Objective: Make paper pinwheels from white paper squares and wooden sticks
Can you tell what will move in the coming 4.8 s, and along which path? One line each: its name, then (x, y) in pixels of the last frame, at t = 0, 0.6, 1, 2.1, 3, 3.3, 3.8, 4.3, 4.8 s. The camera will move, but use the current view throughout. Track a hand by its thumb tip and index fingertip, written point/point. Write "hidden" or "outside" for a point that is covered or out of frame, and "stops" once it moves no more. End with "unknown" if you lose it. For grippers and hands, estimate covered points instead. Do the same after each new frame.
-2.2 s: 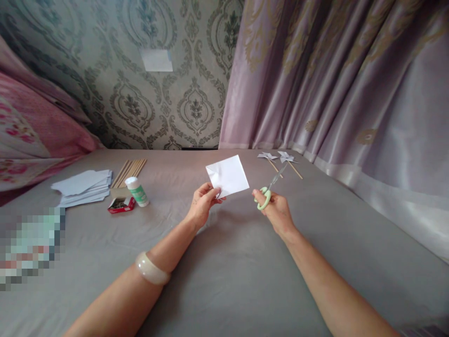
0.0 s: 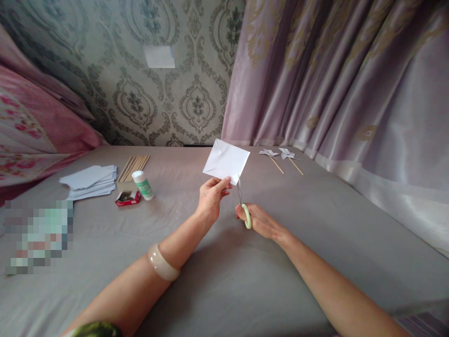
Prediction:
white paper square with diagonal cuts: (227, 162) (229, 164) (230, 165) (228, 163) (237, 168) stops
left hand: (232, 179)/(226, 186) (235, 180)/(229, 187) (235, 181)/(230, 188) (234, 180)/(229, 187) (241, 185)/(236, 192) stops

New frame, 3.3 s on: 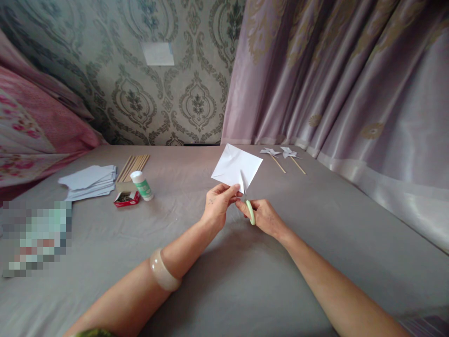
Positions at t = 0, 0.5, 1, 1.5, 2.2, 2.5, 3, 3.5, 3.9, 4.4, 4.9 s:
white paper square with diagonal cuts: (237, 168) (237, 167) (237, 167) (236, 167) (215, 162) (232, 174) (237, 183) (244, 177) (234, 170) (229, 163) (230, 164)
green-handled scissors: (248, 200) (248, 200) (248, 201) (248, 201) (247, 203) (277, 180) (268, 185) (271, 183) (267, 184) (244, 207) (244, 205)
left hand: (242, 186)/(236, 192) (241, 186)/(235, 193) (240, 185)/(233, 192) (239, 185)/(233, 192) (220, 177)/(216, 182) (223, 181)/(221, 183) (226, 182)/(224, 184) (238, 187)/(234, 189) (237, 185)/(231, 189) (234, 178)/(227, 185) (234, 179)/(228, 186)
right hand: (236, 206)/(250, 218) (235, 205)/(250, 218) (235, 205)/(250, 218) (236, 204)/(248, 219) (238, 204)/(244, 220) (261, 182)/(266, 193) (252, 189)/(259, 197) (255, 188)/(260, 194) (252, 187)/(260, 199) (233, 211)/(246, 222) (233, 210)/(247, 222)

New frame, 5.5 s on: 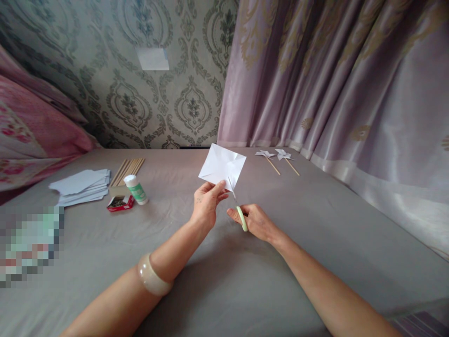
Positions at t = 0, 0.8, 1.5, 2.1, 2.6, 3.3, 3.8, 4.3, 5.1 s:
white paper square with diagonal cuts: (222, 167) (222, 166) (233, 171) (232, 171) (231, 173) (230, 175) (227, 177) (207, 177) (217, 185)
green-handled scissors: (238, 207) (238, 207) (241, 204) (241, 203) (241, 202) (239, 203) (237, 204) (245, 217) (296, 219)
left hand: (227, 182)/(222, 189) (227, 182)/(221, 188) (237, 189)/(232, 195) (235, 188)/(231, 195) (231, 184)/(226, 193) (227, 184)/(224, 193) (228, 188)/(225, 190) (205, 184)/(203, 183) (211, 187)/(210, 189)
right hand: (226, 213)/(242, 224) (226, 213)/(244, 223) (229, 208)/(239, 219) (229, 207)/(244, 220) (228, 209)/(244, 220) (227, 209)/(244, 220) (227, 211)/(243, 221) (240, 231)/(259, 230) (287, 224)/(310, 234)

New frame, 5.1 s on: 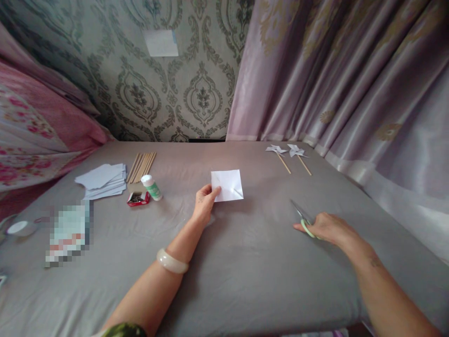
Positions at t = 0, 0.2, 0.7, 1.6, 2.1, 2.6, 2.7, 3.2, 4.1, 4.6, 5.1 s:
white paper square with diagonal cuts: (227, 185) (229, 187) (237, 193) (242, 205) stops
green and white glue stick: (152, 188) (152, 188) (152, 188) (152, 188) (149, 190) (161, 186) (173, 186) (223, 204) (234, 202) (269, 181) (260, 185)
left hand: (222, 188)/(220, 188) (224, 190)/(223, 190) (227, 193)/(227, 188) (203, 184)/(203, 187) (156, 187)/(141, 187) (167, 186)/(161, 185) (180, 187)/(172, 185) (229, 209)/(222, 202) (233, 212)/(228, 203) (229, 207)/(222, 209) (229, 208)/(226, 209)
right hand: (294, 225)/(316, 237) (303, 235)/(319, 239) (252, 197)/(252, 196) (256, 202)/(257, 198) (246, 206)/(244, 204) (247, 205)/(245, 203) (246, 204)/(244, 203) (244, 207)/(240, 205) (237, 213)/(237, 206) (267, 186)/(264, 188) (258, 190)/(256, 192)

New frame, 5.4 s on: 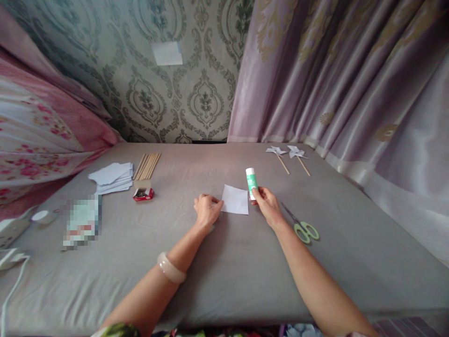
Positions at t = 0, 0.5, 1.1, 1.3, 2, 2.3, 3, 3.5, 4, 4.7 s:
white paper square with diagonal cuts: (235, 200) (224, 199) stops
green and white glue stick: (252, 184) (239, 189) (225, 186) (221, 187) (223, 188) (222, 189) (231, 184) (226, 187) stops
left hand: (222, 202)/(221, 204) (214, 201)/(215, 198) (226, 215)/(225, 211) (226, 216)/(226, 212) (226, 216)/(226, 205) (226, 216)/(226, 207) (229, 217)/(228, 205) stops
right hand: (252, 188)/(252, 191) (244, 190)/(246, 189) (225, 186)/(225, 178) (221, 188)/(219, 180) (220, 189)/(225, 186) (220, 191)/(223, 186) (229, 185)/(233, 182) (224, 189)/(227, 185) (223, 195)/(224, 192) (222, 191)/(226, 192)

